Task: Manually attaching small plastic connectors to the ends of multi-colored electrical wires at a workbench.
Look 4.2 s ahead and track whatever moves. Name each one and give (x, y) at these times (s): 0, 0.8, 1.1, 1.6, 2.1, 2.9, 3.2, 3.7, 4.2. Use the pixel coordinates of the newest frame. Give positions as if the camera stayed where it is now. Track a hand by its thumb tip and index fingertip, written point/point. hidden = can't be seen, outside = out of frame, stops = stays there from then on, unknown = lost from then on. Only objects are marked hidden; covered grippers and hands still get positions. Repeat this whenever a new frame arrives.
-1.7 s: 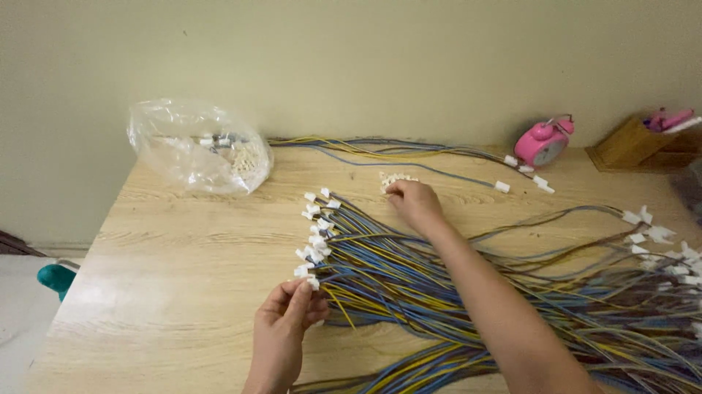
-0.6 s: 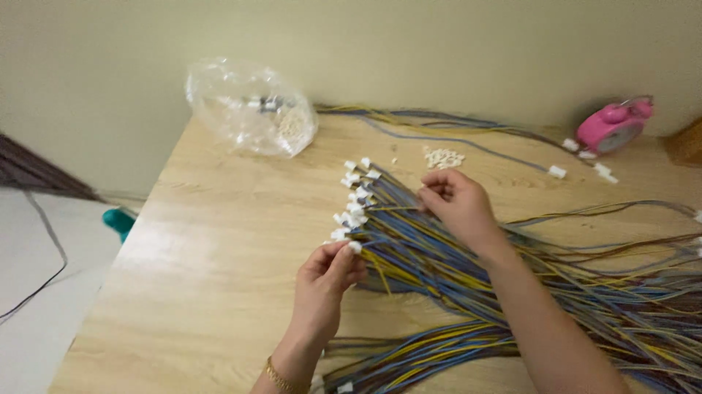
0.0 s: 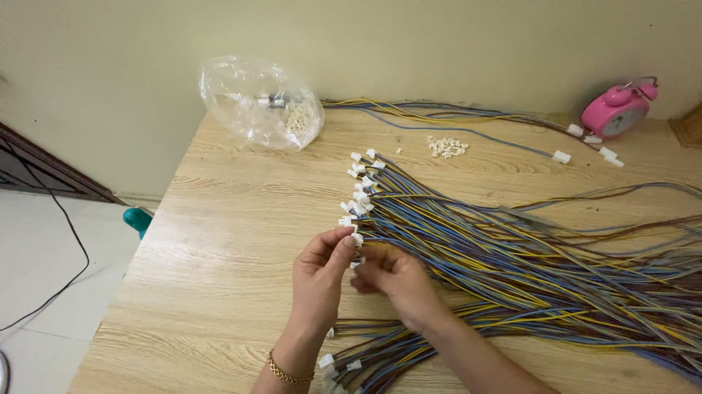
multi-colored wire harness with white connector: (358, 239) (368, 243) (367, 238) (368, 242) (348, 223) (322, 312) (323, 312) (349, 270) (348, 246)
small cream plastic clip: (403, 203) (368, 246) hidden hidden hidden hidden hidden hidden hidden
small cream plastic clip: hidden hidden hidden hidden hidden hidden (411, 224) (380, 263) (384, 255)
left hand: (349, 242)/(353, 231) (361, 247)/(367, 241) (356, 241)/(361, 234) (361, 245)/(366, 239) (343, 229)/(344, 225) (324, 321)/(327, 307) (323, 320)/(325, 306) (352, 277)/(354, 267) (346, 249)/(349, 231)
right hand: (364, 265)/(357, 255) (373, 249)/(366, 247) (381, 242)/(370, 244) (380, 246)/(372, 246) (399, 171)/(394, 173) (408, 144)/(410, 145) (417, 227)/(409, 217) (380, 268)/(374, 261) (385, 263)/(380, 248)

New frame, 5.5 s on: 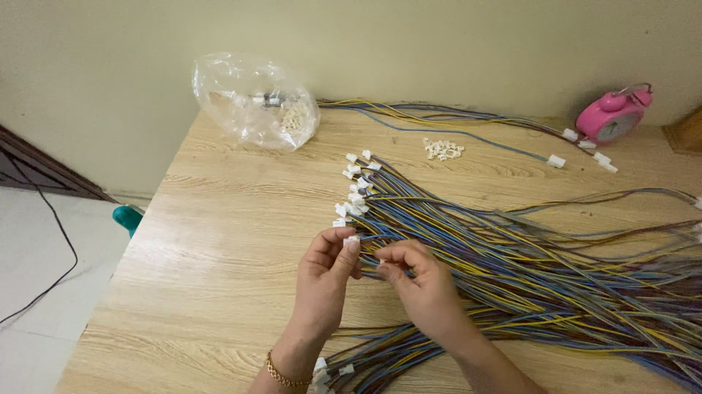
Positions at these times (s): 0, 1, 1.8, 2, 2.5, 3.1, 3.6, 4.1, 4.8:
multi-colored wire harness with white connector: (353, 240) (372, 253) (371, 259) (372, 259) (350, 239) (347, 243) (350, 233) (352, 242) (361, 253)
small cream plastic clip: hidden hidden hidden hidden hidden hidden (427, 170) (349, 267) (364, 256)
left hand: (353, 242)/(354, 234) (367, 258)/(371, 249) (367, 263)/(372, 257) (367, 264)/(373, 258) (342, 243)/(346, 240) (341, 246)/(346, 246) (343, 236)/(348, 229) (346, 245)/(350, 235) (356, 257)/(360, 248)
right hand: (381, 267)/(377, 259) (384, 258)/(381, 255) (382, 264)/(376, 258) (381, 266)/(373, 263) (445, 175)/(444, 166) (432, 167)/(436, 165) (435, 172)/(426, 167) (360, 272)/(354, 269) (372, 259)/(365, 249)

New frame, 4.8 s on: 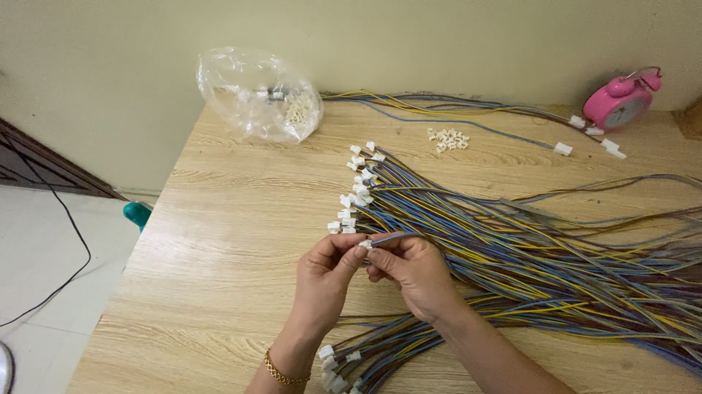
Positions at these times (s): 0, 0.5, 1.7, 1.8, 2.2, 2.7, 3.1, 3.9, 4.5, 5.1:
multi-colored wire harness with white connector: (365, 245) (366, 243) (364, 242) (363, 242) (367, 246) (366, 245) (321, 320) (322, 355) hidden hidden
multi-colored wire harness with white connector: hidden hidden hidden hidden hidden hidden (333, 228) (347, 242) (345, 243) (345, 249)
left hand: (361, 249)/(365, 240) (360, 247)/(363, 237) (358, 247)/(361, 239) (359, 247)/(361, 239) (361, 250)/(365, 238) (360, 252)/(363, 240) (333, 232)/(326, 213) (347, 245)/(356, 230) (345, 245)/(353, 236) (347, 250)/(353, 241)
right hand: (376, 252)/(370, 242) (380, 251)/(372, 242) (376, 250)/(368, 252) (375, 250)/(367, 251) (386, 247)/(379, 250) (380, 247)/(372, 251) (360, 325)/(365, 311) (378, 267)/(375, 267) (407, 199)/(405, 197) (426, 149)/(432, 144)

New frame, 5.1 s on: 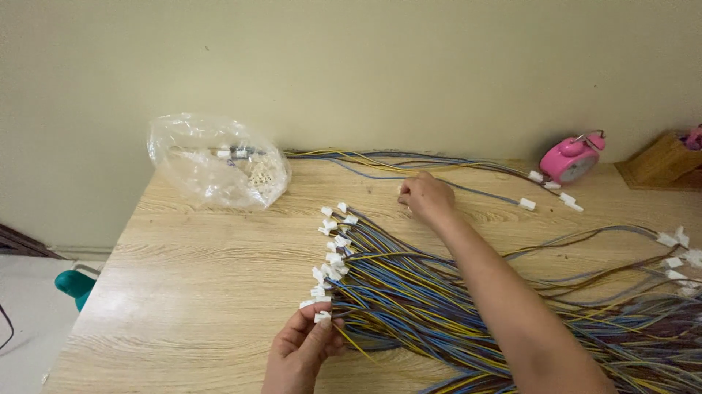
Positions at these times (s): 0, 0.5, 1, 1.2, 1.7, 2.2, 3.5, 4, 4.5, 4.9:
multi-colored wire harness with white connector: (322, 317) (324, 305) (335, 322) (335, 325) (337, 322) (347, 326) (344, 328) (332, 319) stops
small cream plastic clip: hidden (394, 223) (358, 343) (353, 337) (356, 330) (354, 329) hidden hidden hidden hidden
left hand: (324, 320)/(330, 307) (312, 304)/(331, 296) (328, 326)/(340, 313) (328, 331)/(335, 317) (332, 332)/(336, 317) (341, 338)/(345, 322) (335, 334)/(340, 320) (327, 327)/(332, 314) stops
right hand: (399, 200)/(405, 195) (396, 225)/(399, 225) (369, 344)/(362, 341) (362, 339)/(356, 332) (365, 333)/(360, 322) (363, 329)/(354, 327) (379, 352)/(374, 357) unknown

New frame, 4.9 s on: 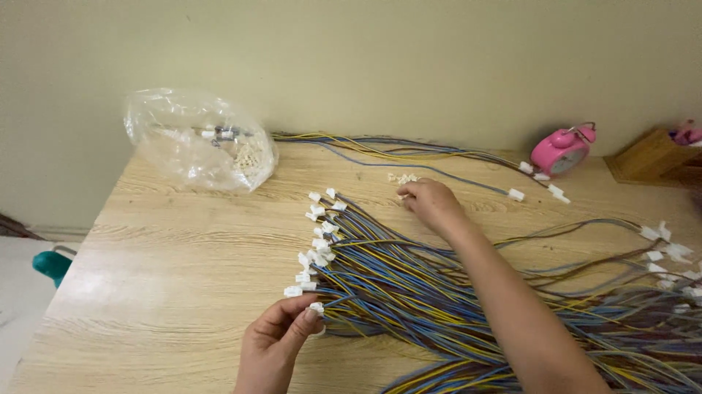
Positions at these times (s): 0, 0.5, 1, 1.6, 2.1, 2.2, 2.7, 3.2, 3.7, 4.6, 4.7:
multi-colored wire harness with white connector: (317, 309) (320, 310) (322, 322) (315, 319) (324, 325) (325, 326) (337, 342) (341, 333) (344, 350) outside outside
small cream plastic clip: hidden hidden (418, 216) (413, 216) (335, 322) (331, 320) (338, 326) hidden hidden hidden hidden
left hand: (311, 314)/(316, 301) (315, 315)/(320, 302) (315, 323)/(320, 310) (310, 317)/(314, 306) (315, 316)/(320, 301) (316, 319)/(321, 304) (330, 332)/(334, 319) (330, 323)/(335, 310) (336, 337)/(342, 327) (290, 287)/(284, 271) (293, 298)/(290, 282)
right hand: (404, 201)/(401, 192) (398, 203)/(404, 199) (421, 220)/(419, 208) (412, 224)/(413, 219) (338, 329)/(331, 323) (343, 319)/(338, 314) (344, 330)/(337, 325) (354, 318)/(348, 321) (352, 328)/(345, 329) outside/(354, 392) outside/(355, 393)

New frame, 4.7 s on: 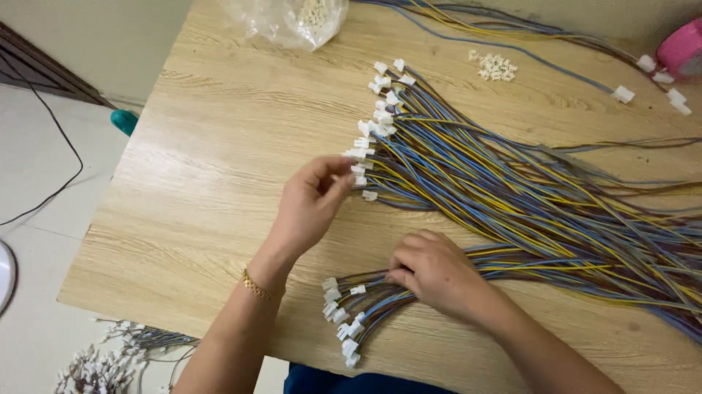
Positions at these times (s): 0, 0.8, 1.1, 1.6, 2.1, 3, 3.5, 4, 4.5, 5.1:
multi-colored wire harness with white connector: (358, 170) (371, 241) (380, 199) (374, 195) (368, 205) (375, 217) (379, 221) (376, 188) (383, 199) (384, 200)
small cream plastic clip: hidden hidden hidden hidden hidden hidden hidden (437, 152) (406, 206) (414, 211)
left hand: (349, 175)/(347, 161) (376, 221)/(391, 222) (376, 201)/(388, 192) (373, 196)/(380, 194) (365, 202)/(368, 202) (373, 218)/(376, 214) (377, 220)/(377, 217) (373, 190)/(375, 187) (379, 203)/(381, 196) (383, 202)/(384, 198)
right hand: (388, 282)/(396, 272) (399, 251)/(405, 246) (408, 215)/(408, 215) (407, 197)/(406, 193) (477, 87)/(480, 82) (477, 87)/(476, 87) (469, 85)/(477, 87) (445, 152)/(441, 154) (416, 212)/(408, 208) (422, 216)/(417, 207)

